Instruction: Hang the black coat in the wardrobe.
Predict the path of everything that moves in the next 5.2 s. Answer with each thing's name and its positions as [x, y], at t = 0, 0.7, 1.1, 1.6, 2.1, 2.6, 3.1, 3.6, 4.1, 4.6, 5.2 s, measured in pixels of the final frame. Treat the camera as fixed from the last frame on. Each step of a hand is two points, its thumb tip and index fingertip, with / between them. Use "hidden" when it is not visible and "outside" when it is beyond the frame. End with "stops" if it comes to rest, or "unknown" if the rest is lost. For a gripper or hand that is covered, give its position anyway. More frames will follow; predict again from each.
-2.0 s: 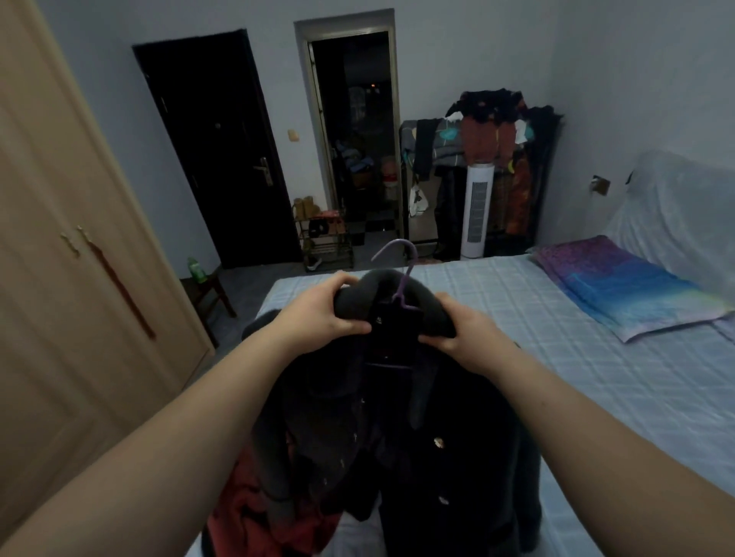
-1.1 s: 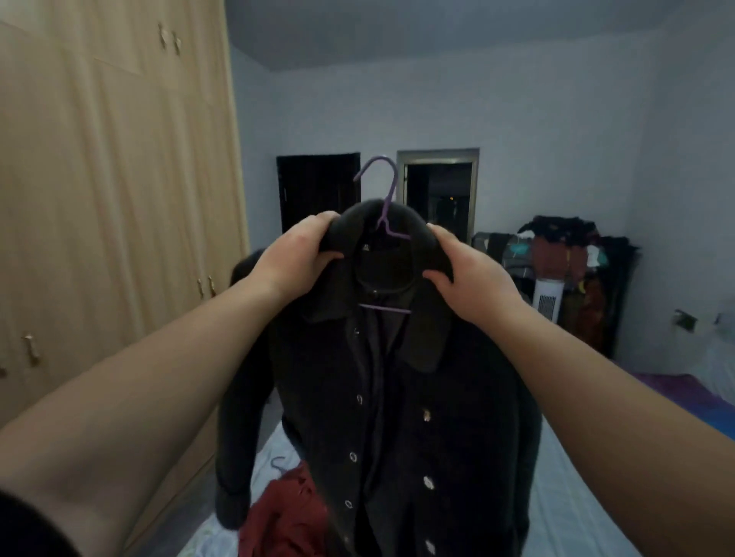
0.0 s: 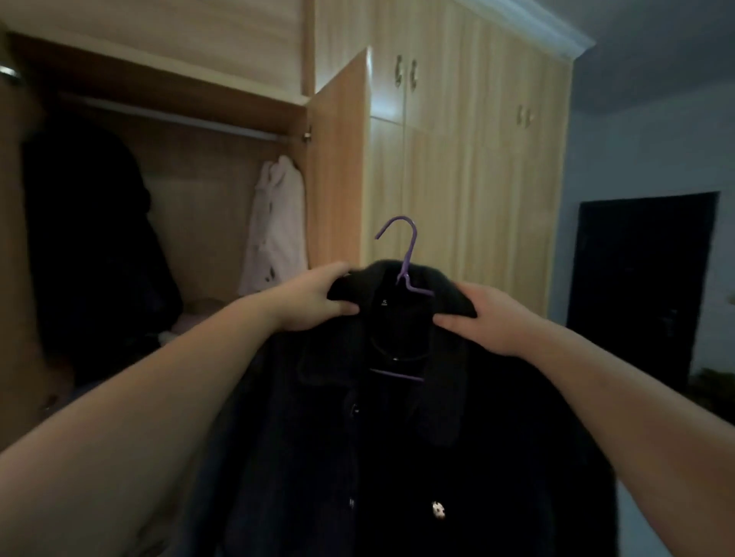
black coat on a purple hanger: [396, 471] [293, 390] [268, 349] [248, 284] [253, 233] [258, 202] [268, 208] [271, 243] stops
left hand: [356, 309]/[365, 276] [246, 305]/[242, 274] [211, 265]/[205, 237] [185, 208]/[181, 185] [208, 185]/[204, 164] [217, 170]/[214, 152] [223, 176]/[222, 158] [232, 202]/[230, 185] [234, 277]/[232, 264] [252, 309]/[253, 295] [250, 356]/[249, 339]
right hand: [434, 318]/[427, 297] [304, 285]/[306, 278] [275, 253]/[278, 248] [255, 204]/[262, 200] [256, 172]/[263, 168] [260, 153]/[267, 152] [266, 157]/[273, 152] [253, 177]/[262, 162] [247, 283]/[253, 266] [278, 318]/[283, 302] [267, 364]/[274, 349]

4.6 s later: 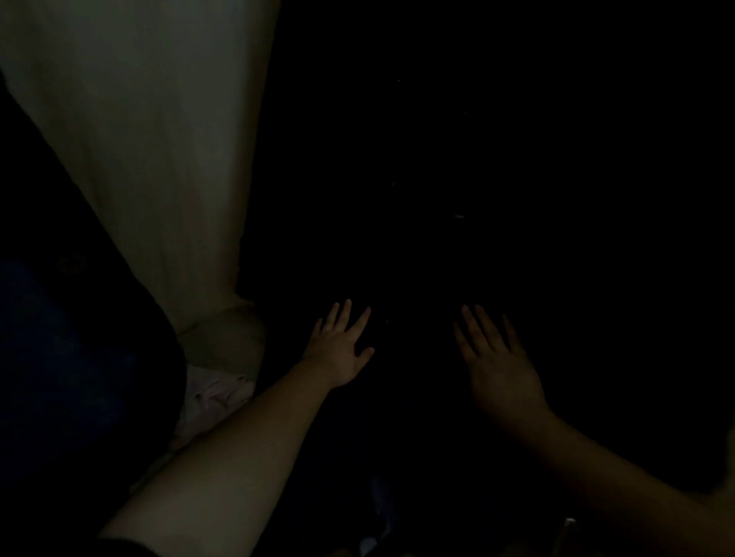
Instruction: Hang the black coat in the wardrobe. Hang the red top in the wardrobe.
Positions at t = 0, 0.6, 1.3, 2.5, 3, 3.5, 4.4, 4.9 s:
left hand: [373, 346]/[365, 305] [441, 536]/[414, 467] unknown
right hand: [474, 386]/[468, 334] outside/[515, 511] unknown

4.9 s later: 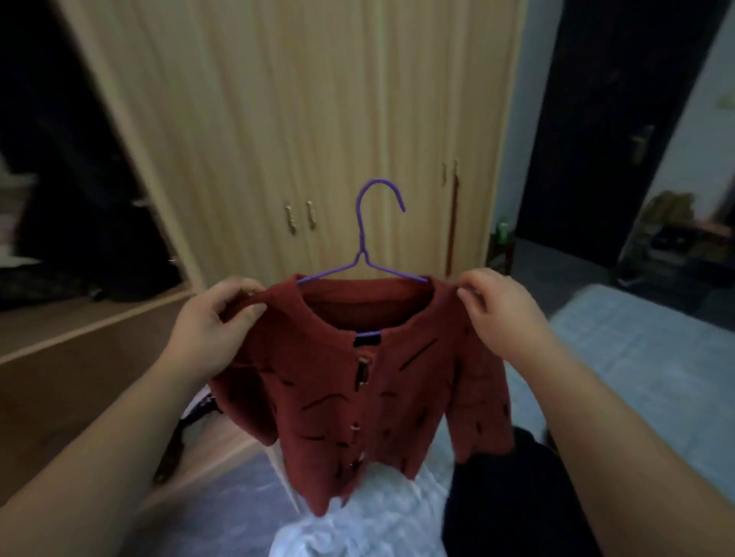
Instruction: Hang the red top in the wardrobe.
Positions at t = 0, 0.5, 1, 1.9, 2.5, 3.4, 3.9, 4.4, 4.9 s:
red patterned top on a purple hanger: [362, 390] [103, 476] outside outside outside outside outside [11, 35] [11, 35]
left hand: [262, 308]/[267, 298] outside outside outside outside outside outside outside outside
right hand: [460, 295]/[455, 289] [168, 302]/[169, 292] outside outside outside outside outside outside [0, 119]/outside

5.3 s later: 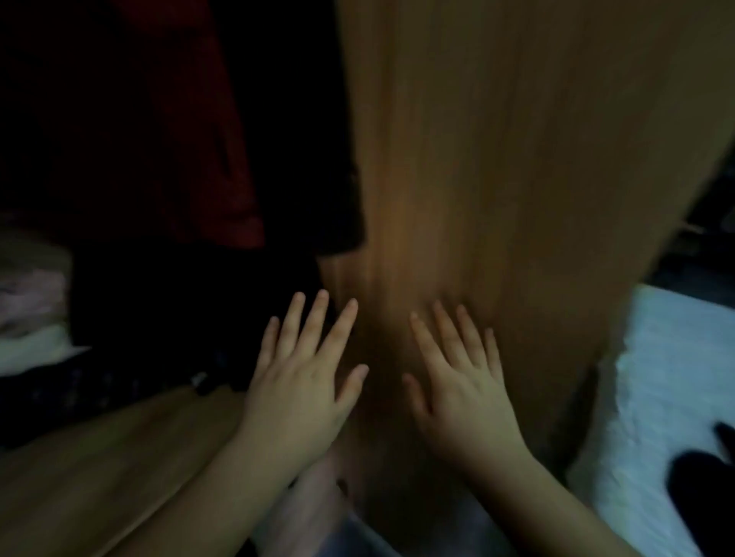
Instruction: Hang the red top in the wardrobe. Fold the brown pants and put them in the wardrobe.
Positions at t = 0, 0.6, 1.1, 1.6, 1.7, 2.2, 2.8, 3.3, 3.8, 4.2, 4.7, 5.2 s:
left hand: [365, 363]/[352, 295] outside outside outside outside outside outside outside outside outside outside outside
right hand: [405, 376]/[412, 313] outside outside outside outside outside outside outside outside outside outside outside

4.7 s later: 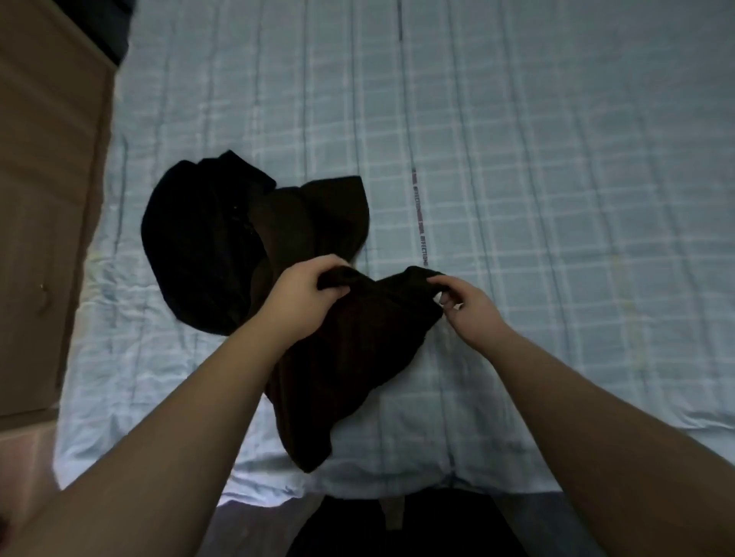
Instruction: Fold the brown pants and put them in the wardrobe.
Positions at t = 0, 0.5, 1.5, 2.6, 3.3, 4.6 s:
brown pants: [339, 333] [169, 319] hidden [312, 77] [352, 281] [300, 94]
left hand: [346, 288]/[356, 277] outside unknown
right hand: [456, 309]/[430, 286] [426, 175]/[420, 142] unknown

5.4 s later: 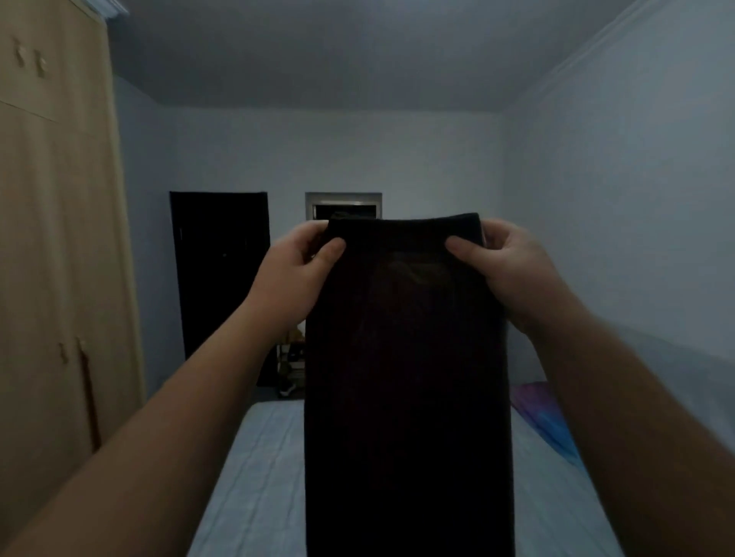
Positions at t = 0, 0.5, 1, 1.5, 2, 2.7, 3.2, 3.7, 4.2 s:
brown pants: [408, 431] outside outside outside outside outside outside outside outside
left hand: [340, 241]/[346, 228] [364, 396]/[368, 391] [373, 506]/[364, 478] outside outside outside outside outside outside
right hand: [447, 241]/[443, 230] [416, 394]/[417, 388] [414, 506]/[413, 480] outside outside outside outside outside outside

